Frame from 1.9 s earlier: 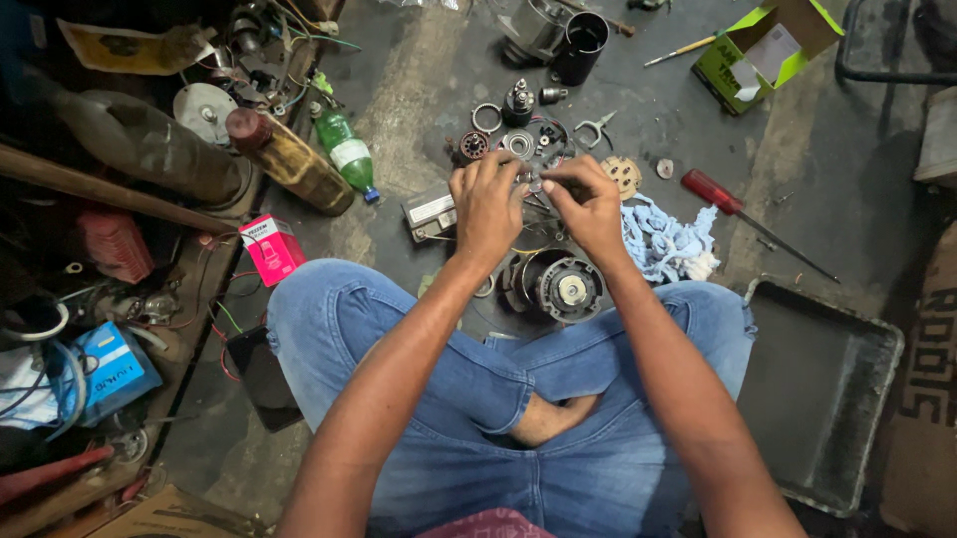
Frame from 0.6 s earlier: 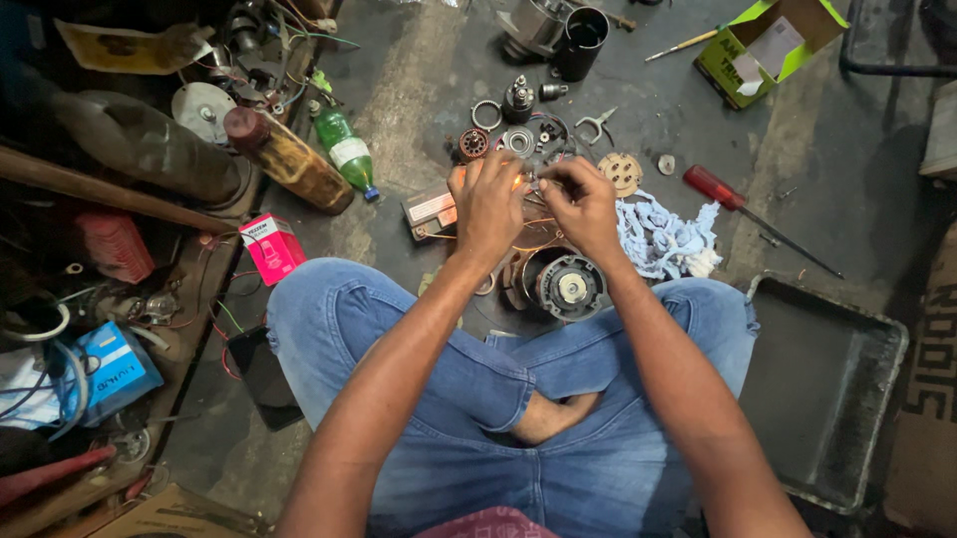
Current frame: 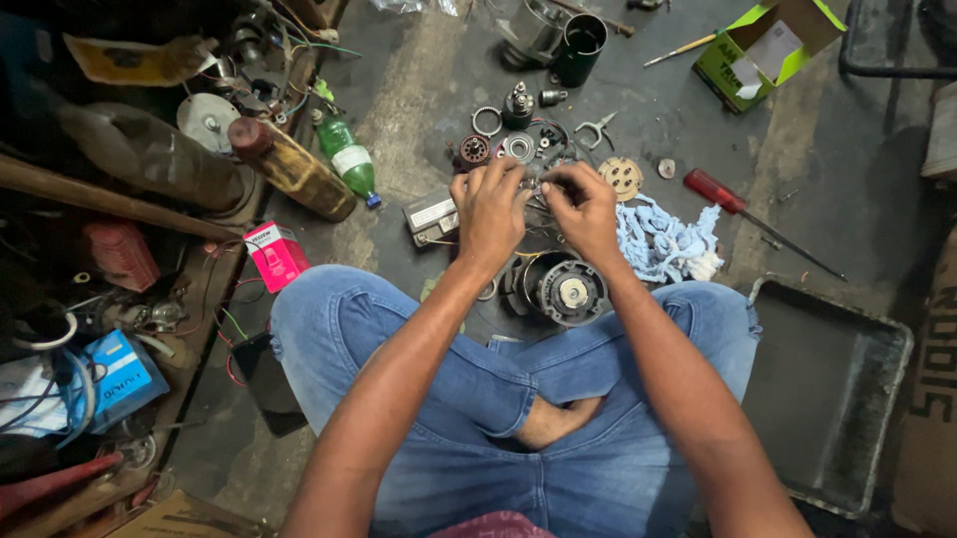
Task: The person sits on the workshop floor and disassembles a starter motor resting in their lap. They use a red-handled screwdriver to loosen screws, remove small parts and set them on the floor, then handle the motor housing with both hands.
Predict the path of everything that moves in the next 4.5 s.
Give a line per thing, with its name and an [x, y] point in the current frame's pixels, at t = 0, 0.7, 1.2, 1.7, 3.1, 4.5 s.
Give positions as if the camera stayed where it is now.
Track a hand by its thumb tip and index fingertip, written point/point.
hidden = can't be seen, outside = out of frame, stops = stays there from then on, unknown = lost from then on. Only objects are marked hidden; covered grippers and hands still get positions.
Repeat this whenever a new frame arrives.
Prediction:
small glass light bulb: [531, 181] [532, 183] [531, 185] [531, 184] [655, 212] [615, 214]
left hand: [528, 196]/[523, 171] [529, 197]/[525, 172] [529, 196]/[525, 173] [530, 195]/[524, 173] [618, 229]/[638, 197] [582, 222]/[620, 209]
right hand: [545, 187]/[547, 179] [545, 186]/[548, 177] [544, 190]/[546, 178] [549, 185]/[551, 173] [645, 235]/[681, 199] [615, 289]/[706, 209]

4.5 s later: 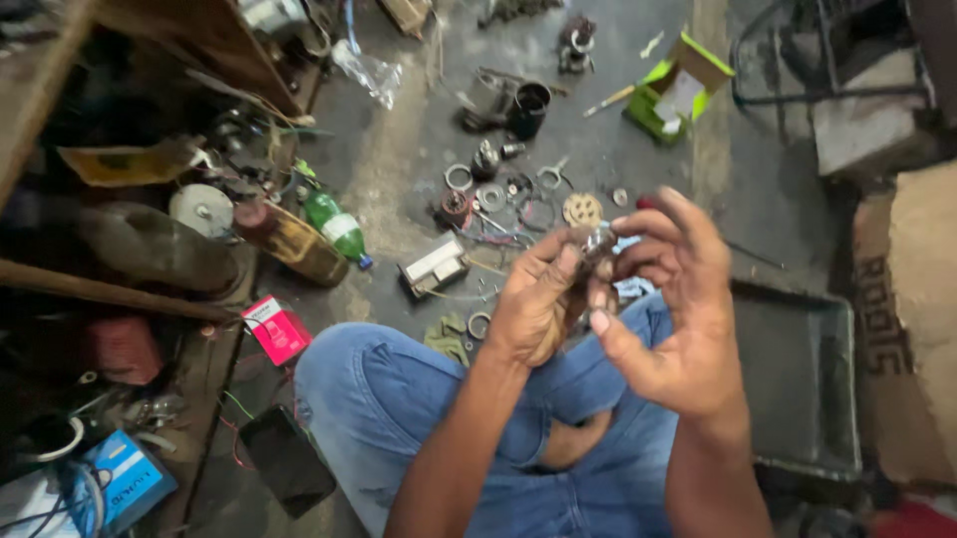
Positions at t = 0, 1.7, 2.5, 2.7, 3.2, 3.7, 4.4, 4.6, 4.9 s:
red-handled screwdriver: [648, 202] [648, 202] [648, 202] [682, 223] [715, 165] [857, 294] [733, 306] [726, 303] [719, 304]
black cylindrical starter motor housing: [554, 317] [554, 317] [562, 335] [567, 335] [567, 334] [559, 320] stops
left hand: [566, 254]/[597, 239] [403, 125]/[387, 68] [550, 313]/[555, 299] [564, 308]/[560, 297] [572, 308]/[565, 296] [561, 299]/[558, 283] [563, 291]/[560, 278] stops
right hand: [612, 306]/[676, 225] [577, 223]/[575, 232] [587, 249]/[589, 238] [659, 202]/[666, 179] [721, 172]/[736, 144] [923, 317]/outside [816, 300]/[871, 273] [811, 299]/[869, 271] [801, 296]/[868, 267]

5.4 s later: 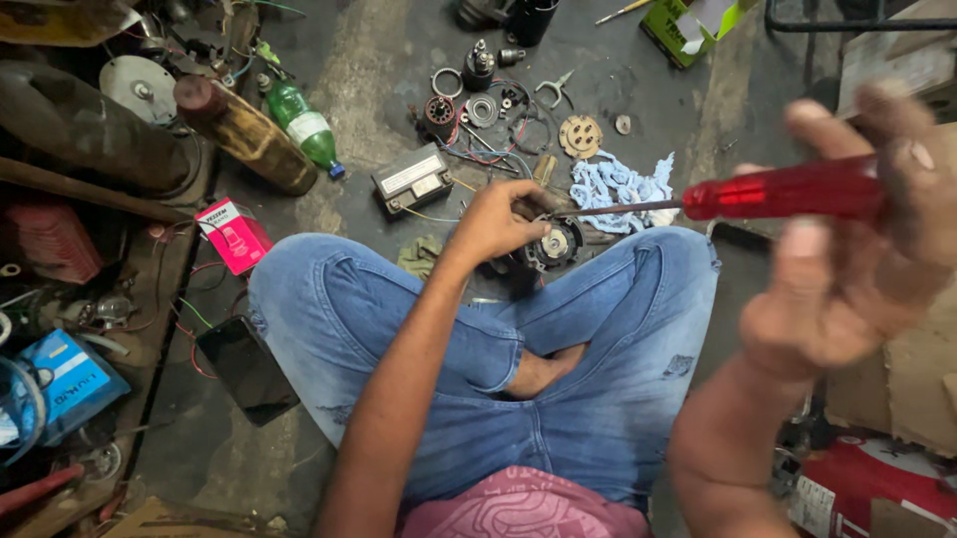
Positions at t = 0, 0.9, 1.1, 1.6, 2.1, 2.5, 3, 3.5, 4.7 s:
red-handled screwdriver: [721, 200] [734, 179] [729, 179] [734, 164] [768, 164] [729, 149] [786, 162] [752, 159] [770, 160]
black cylindrical starter motor housing: [540, 250] [539, 246] [535, 246] [528, 243] [522, 236] stops
left hand: [546, 230]/[548, 207] [544, 225]/[547, 204] [543, 224]/[543, 203] [538, 218]/[537, 199] [533, 211]/[534, 194] stops
right hand: [803, 206]/[900, 169] [805, 172]/[851, 105] [782, 140]/[840, 100] [714, 126]/[770, 64] [680, 109]/[729, 45] [654, 108]/[709, 37] [711, 115]/[736, 39] [671, 125]/[729, 52] [726, 114]/[761, 53]

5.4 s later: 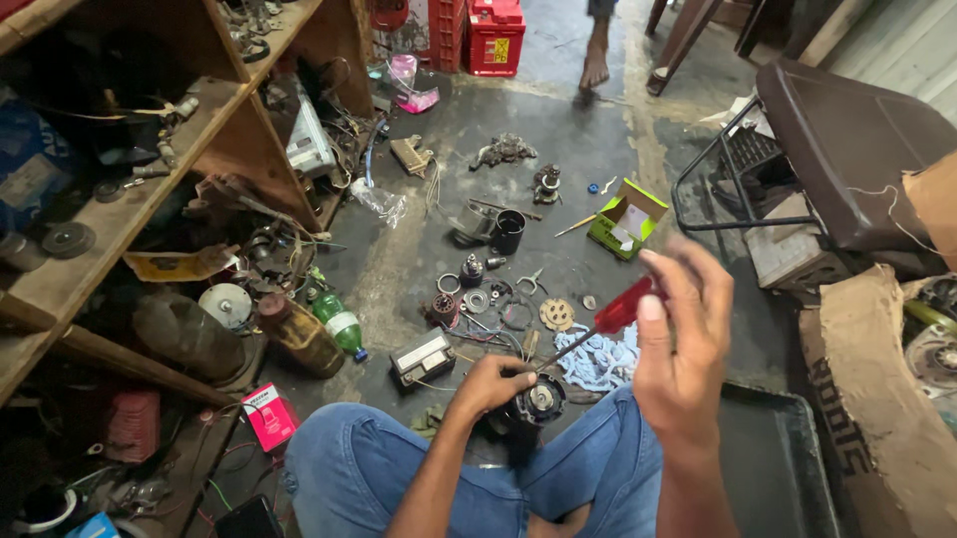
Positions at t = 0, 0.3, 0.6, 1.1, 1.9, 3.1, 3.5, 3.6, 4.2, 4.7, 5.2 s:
red-handled screwdriver: [610, 318] [614, 328] [610, 323] [611, 321] [610, 334] [610, 325] [606, 314] [610, 319] [627, 322] [627, 331] [627, 339]
right hand: [636, 296]/[647, 263] [642, 299]/[652, 259] [624, 294]/[639, 255] [632, 288]/[644, 249] [626, 293]/[637, 257] [629, 289]/[637, 254] [634, 285]/[640, 246] [628, 286]/[640, 253] [588, 339]/[584, 319] [578, 347]/[592, 334] [581, 347]/[598, 339]

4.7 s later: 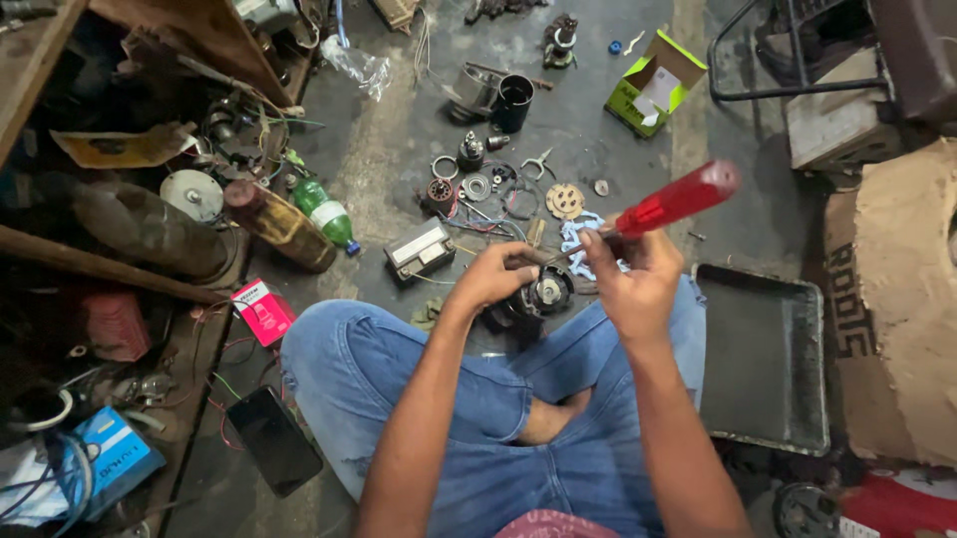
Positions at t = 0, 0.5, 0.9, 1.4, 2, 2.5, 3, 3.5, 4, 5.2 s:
red-handled screwdriver: [640, 218] [640, 227] [639, 224] [637, 218] [633, 227] [623, 206] [627, 213] [627, 209] [635, 211] [627, 208]

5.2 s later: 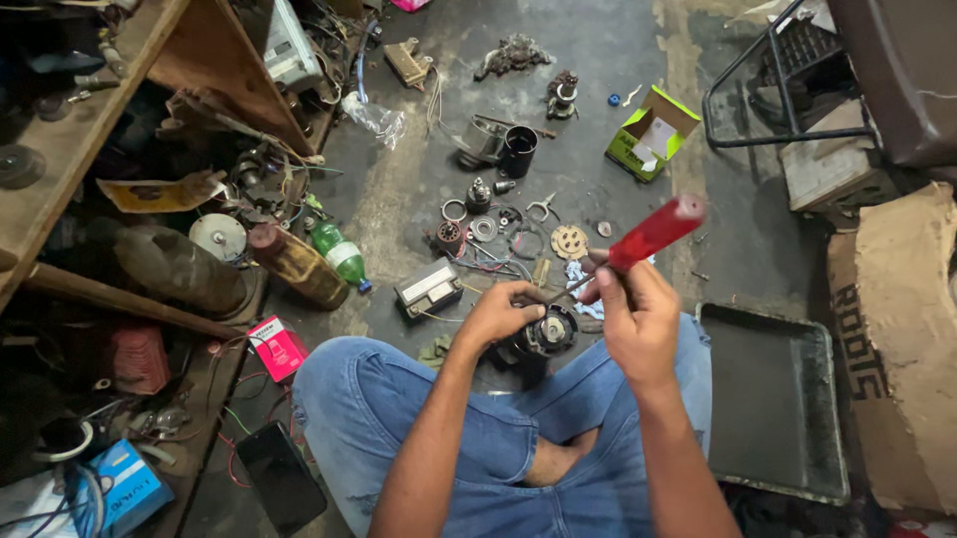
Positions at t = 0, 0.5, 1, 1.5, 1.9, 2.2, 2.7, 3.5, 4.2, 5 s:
right hand: [600, 273]/[596, 257] [600, 277]/[596, 260] [597, 281]/[596, 262] [598, 283]/[597, 265] [597, 278]/[605, 255] [597, 270]/[614, 260] [586, 274]/[598, 264] [586, 278]/[588, 258] [581, 272]/[598, 235] [632, 208]/[638, 169]

